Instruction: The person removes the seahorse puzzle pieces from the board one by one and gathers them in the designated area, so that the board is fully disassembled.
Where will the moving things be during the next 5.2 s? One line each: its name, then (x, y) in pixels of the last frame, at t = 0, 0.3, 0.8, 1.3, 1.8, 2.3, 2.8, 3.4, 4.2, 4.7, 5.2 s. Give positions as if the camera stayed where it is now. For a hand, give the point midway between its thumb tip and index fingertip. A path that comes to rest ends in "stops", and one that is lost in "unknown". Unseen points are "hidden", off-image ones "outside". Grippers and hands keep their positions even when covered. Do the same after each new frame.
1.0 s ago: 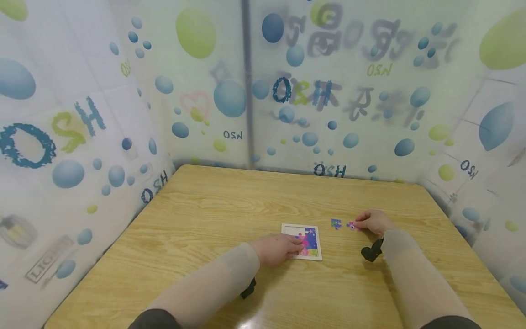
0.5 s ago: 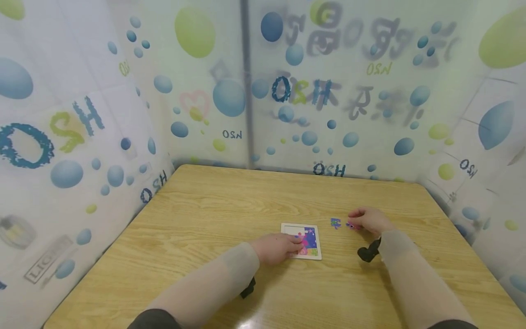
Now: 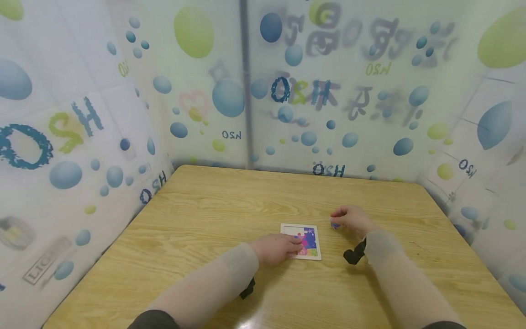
right hand: (326, 219) (316, 220) (304, 228) stops

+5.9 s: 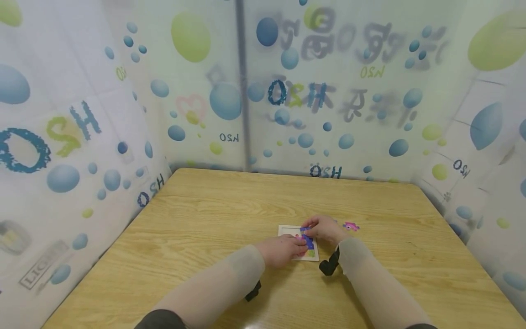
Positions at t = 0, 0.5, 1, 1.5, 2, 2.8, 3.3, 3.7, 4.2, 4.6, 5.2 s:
dark blue corner puzzle piece: (305, 230) (304, 229) (306, 228) (311, 224) (330, 223) (357, 222) (366, 224) (368, 226) stops
right hand: (300, 232) (301, 230) (302, 227) (307, 223) (324, 219) (351, 220) (361, 222) (363, 225) (365, 226) (365, 226) (356, 218)

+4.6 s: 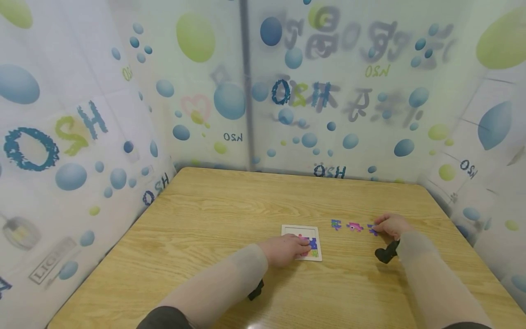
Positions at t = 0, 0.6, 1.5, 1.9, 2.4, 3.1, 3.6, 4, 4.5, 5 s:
right hand: (369, 226) (360, 218) (305, 226) (298, 231) (297, 233) (297, 232) (297, 232) (297, 232) (296, 232) (286, 234)

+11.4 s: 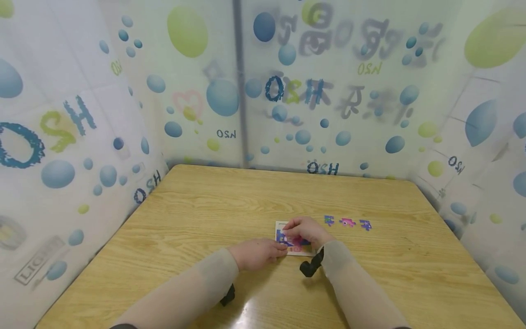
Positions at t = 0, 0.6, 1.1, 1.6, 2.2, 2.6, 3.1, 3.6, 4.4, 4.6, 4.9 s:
blue puzzle piece with white patch: (282, 235) (290, 231) (312, 230) (329, 231) (334, 236) stops
right hand: (280, 232) (288, 228) (310, 226) (327, 229) (332, 233) (331, 234) (331, 232) (326, 228) (297, 229) (290, 232) (289, 234)

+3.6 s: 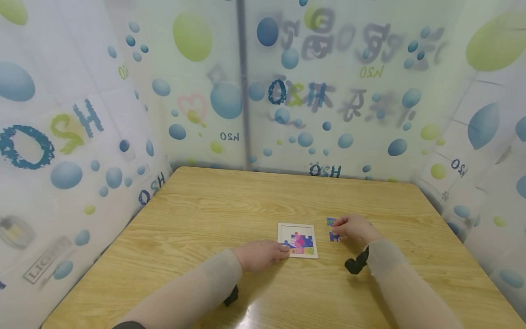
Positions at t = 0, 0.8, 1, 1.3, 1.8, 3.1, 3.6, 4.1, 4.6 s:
left hand: (280, 257) (280, 257) (279, 257) (279, 257) (282, 257) (294, 262) stops
right hand: (328, 230) (300, 230) (293, 233) stops

